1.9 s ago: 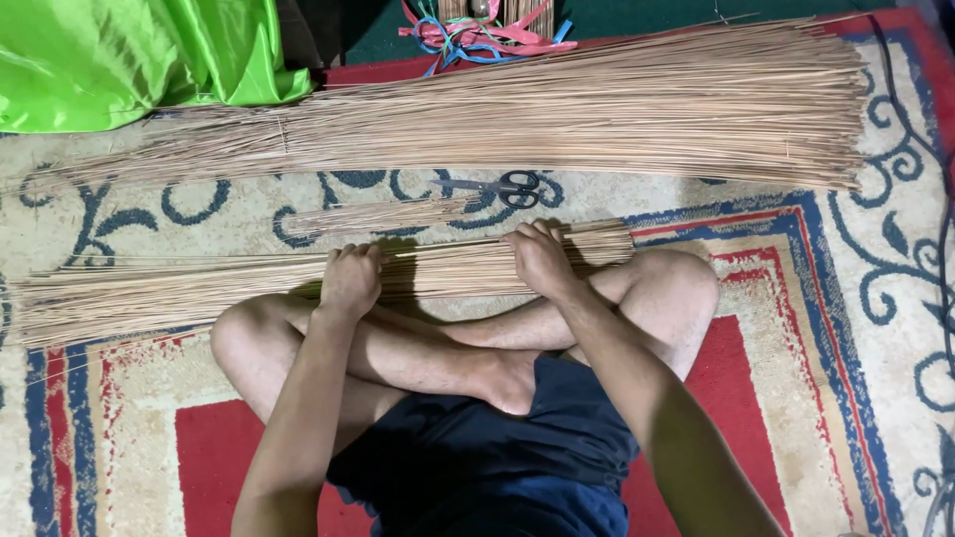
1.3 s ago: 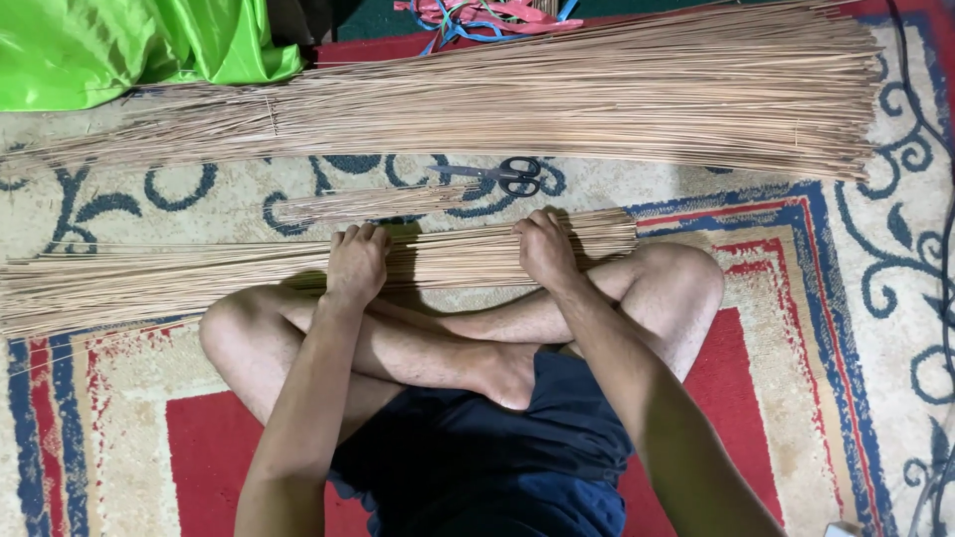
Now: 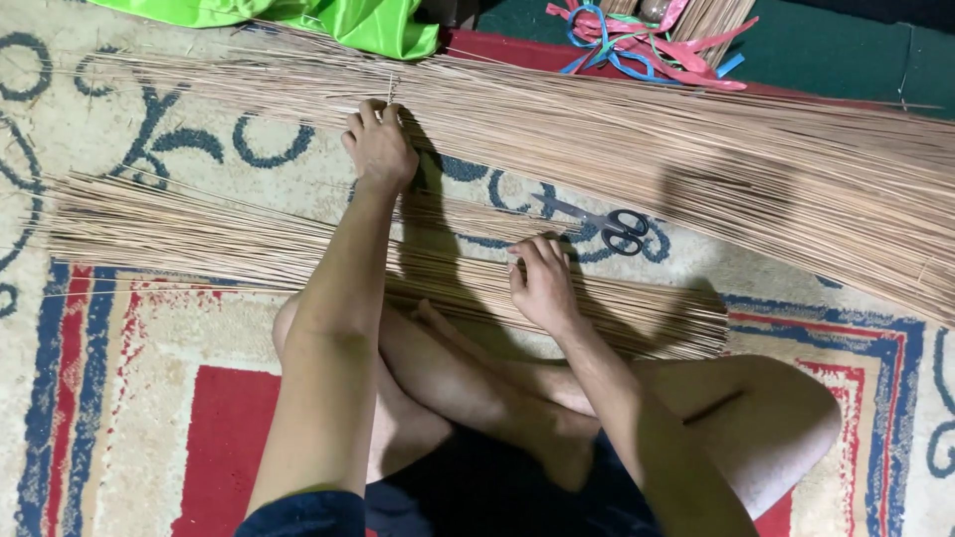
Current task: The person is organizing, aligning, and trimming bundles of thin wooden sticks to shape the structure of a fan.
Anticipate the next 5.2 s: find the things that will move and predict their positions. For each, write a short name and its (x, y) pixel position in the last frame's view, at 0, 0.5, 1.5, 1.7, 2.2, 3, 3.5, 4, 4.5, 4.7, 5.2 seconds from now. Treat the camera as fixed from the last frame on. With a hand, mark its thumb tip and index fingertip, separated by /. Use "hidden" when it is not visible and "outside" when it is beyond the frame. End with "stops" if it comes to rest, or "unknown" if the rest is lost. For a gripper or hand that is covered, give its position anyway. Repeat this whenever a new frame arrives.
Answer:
thin wooden sticks (small pinch): hidden hidden hidden hidden (478, 228) (499, 259) (460, 266) (440, 276) (430, 275) (427, 268) (430, 262)
left hand: (400, 140)/(394, 115) (422, 186)/(427, 179) (477, 149)/(481, 146) (481, 159)/(489, 145) (475, 235)/(487, 229) (525, 275)/(531, 272) (518, 289)/(518, 285) (520, 289)/(519, 289) (563, 291)/(559, 291) (576, 286)/(575, 287) (567, 284)/(572, 283)
right hand: (513, 271)/(510, 255) (531, 258)/(532, 243) (541, 236)/(543, 223) (548, 226)/(554, 213) (557, 246)/(559, 240) (585, 277)/(586, 271) (601, 290)/(601, 285) (632, 308)/(628, 295) (723, 321)/(705, 310) (722, 321)/(716, 313) (707, 317)/(699, 313)

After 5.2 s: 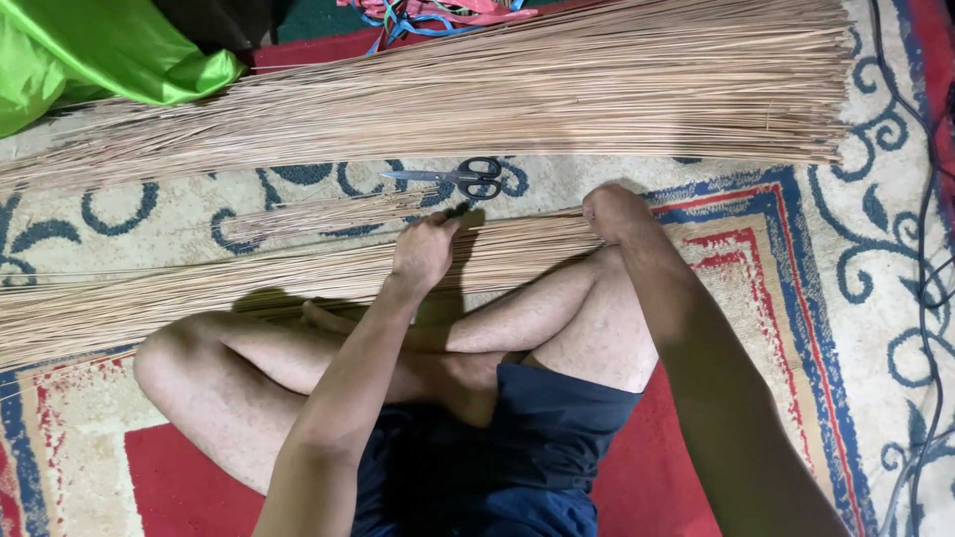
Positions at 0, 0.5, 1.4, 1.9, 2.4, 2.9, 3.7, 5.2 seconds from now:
thin wooden sticks (small pinch): (306, 257) (305, 255) (296, 252) (295, 250) (298, 252) (300, 254) (312, 245) (425, 221)
left hand: (448, 235)/(455, 233) (444, 236)/(454, 231) (430, 212)/(440, 211) (436, 220)/(445, 219) (435, 223)/(441, 225) (435, 224)/(440, 231) (438, 232)/(441, 237) (399, 234)/(404, 231)
right hand: (593, 220)/(587, 219) (597, 221)/(592, 218) (607, 161)/(609, 147) (605, 175)/(616, 160) (602, 180)/(616, 161) (604, 181)/(616, 163) (580, 181)/(599, 152) (502, 228)/(496, 222)

